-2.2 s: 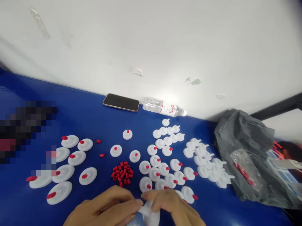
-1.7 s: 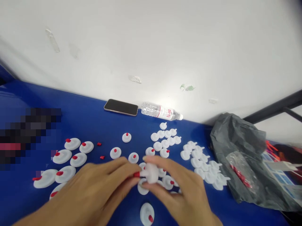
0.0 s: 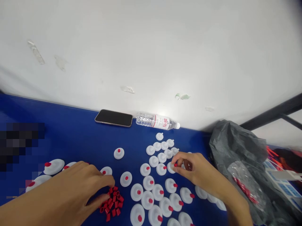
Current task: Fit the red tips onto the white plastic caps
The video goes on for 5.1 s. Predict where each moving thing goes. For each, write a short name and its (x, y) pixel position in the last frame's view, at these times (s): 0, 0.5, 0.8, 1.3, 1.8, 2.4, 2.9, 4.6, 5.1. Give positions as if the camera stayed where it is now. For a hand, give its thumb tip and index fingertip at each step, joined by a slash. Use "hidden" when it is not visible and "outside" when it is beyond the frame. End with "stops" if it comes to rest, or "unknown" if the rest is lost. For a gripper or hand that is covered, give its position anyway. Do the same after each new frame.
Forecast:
white plastic nozzle cap: (162, 158) (162, 158) (167, 152) (155, 163) (152, 136) (155, 139) (158, 143) (159, 139) (141, 151)
small red tip: hidden hidden (117, 183) (118, 168) (128, 154) (143, 133) (143, 135) (148, 139) (142, 148)
right hand: (172, 165)/(172, 168) (165, 157)/(164, 158) (170, 152)/(170, 155) (155, 163)/(152, 163) (145, 134)/(144, 134) (141, 145)/(152, 141) (144, 146)/(153, 144) (152, 142)/(146, 134) (141, 150)/(141, 150)

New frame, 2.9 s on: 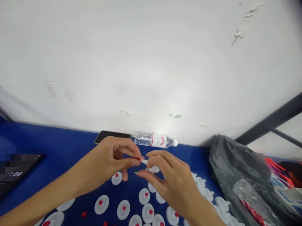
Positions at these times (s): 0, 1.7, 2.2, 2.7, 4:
white plastic nozzle cap: (153, 167) (154, 164) (139, 174) (137, 180) (137, 180)
small red tip: (139, 160) (143, 165) (140, 171) (139, 177) (139, 177)
right hand: (140, 172)/(149, 169) (148, 166)/(142, 159) (139, 173)/(139, 174) (159, 164)/(154, 160) (141, 179)/(146, 158)

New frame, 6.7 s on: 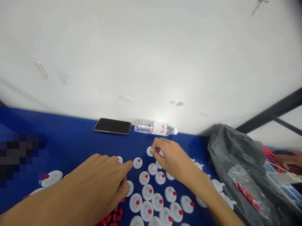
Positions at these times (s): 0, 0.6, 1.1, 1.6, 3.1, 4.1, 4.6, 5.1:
white plastic nozzle cap: (151, 151) (149, 158) (149, 157) (155, 149) (153, 148) (146, 156) stops
white plastic nozzle cap: (163, 153) (163, 153) (163, 153) (163, 153) (163, 153) (163, 153) (160, 148) (156, 157)
small red tip: hidden hidden hidden (140, 150) (146, 148) (147, 153) stops
small red tip: hidden hidden hidden hidden hidden hidden (138, 155) (143, 149)
right hand: (154, 151)/(152, 153) (135, 163)/(141, 153) (135, 165)/(143, 149) (139, 159)/(151, 144) (148, 148)/(146, 149) (164, 150)/(165, 151) (151, 149)/(151, 150) (138, 167)/(145, 149)

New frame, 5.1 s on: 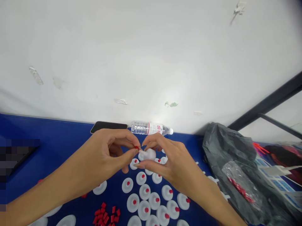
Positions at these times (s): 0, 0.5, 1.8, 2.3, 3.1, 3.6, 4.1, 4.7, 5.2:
white plastic nozzle cap: (149, 155) (149, 148) (155, 144) (156, 143) (151, 154) stops
white plastic nozzle cap: (154, 143) (154, 143) (154, 143) (154, 143) (154, 143) (154, 140) (145, 153) (147, 151) (142, 157)
small red tip: (137, 148) (138, 146) (144, 142) (151, 140) (153, 151) stops
left hand: (142, 149)/(142, 154) (142, 146)/(141, 153) (122, 167)/(127, 173) (111, 196)/(116, 207) (117, 198)/(126, 198) (132, 152)/(136, 158) (142, 143)/(140, 150) (137, 145)/(127, 168) (129, 155)/(128, 173)
right hand: (133, 166)/(140, 148) (137, 157)/(143, 144) (151, 143)/(148, 137) (153, 141)/(154, 143) (155, 141)/(156, 138) (155, 138)/(154, 138) (134, 156)/(143, 146) (137, 158)/(139, 142) (133, 163)/(138, 134)

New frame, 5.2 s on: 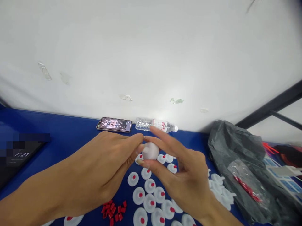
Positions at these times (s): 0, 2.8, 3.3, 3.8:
white plastic nozzle cap: (151, 151) (158, 142) stops
white plastic nozzle cap: hidden (168, 143) (156, 150) (155, 147)
right hand: (141, 157)/(147, 128) (167, 145)/(167, 141) (152, 157)/(151, 152) (150, 155)/(149, 135)

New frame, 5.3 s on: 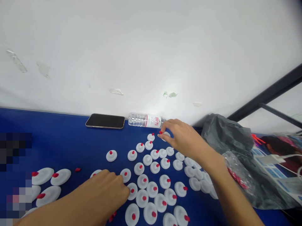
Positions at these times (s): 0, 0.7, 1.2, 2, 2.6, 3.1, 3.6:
white plastic nozzle cap: (170, 151) (170, 151) (170, 150) (169, 149) (168, 151) (167, 151) (155, 152)
left hand: (99, 204)/(119, 202) (102, 211)/(115, 201) (99, 207)/(119, 204) unknown
right hand: (162, 134)/(162, 134) (171, 152)/(170, 145) (167, 152)/(168, 147) (166, 149)/(168, 152) (166, 152)/(165, 153) (166, 153)/(166, 154) (148, 156)/(153, 153)

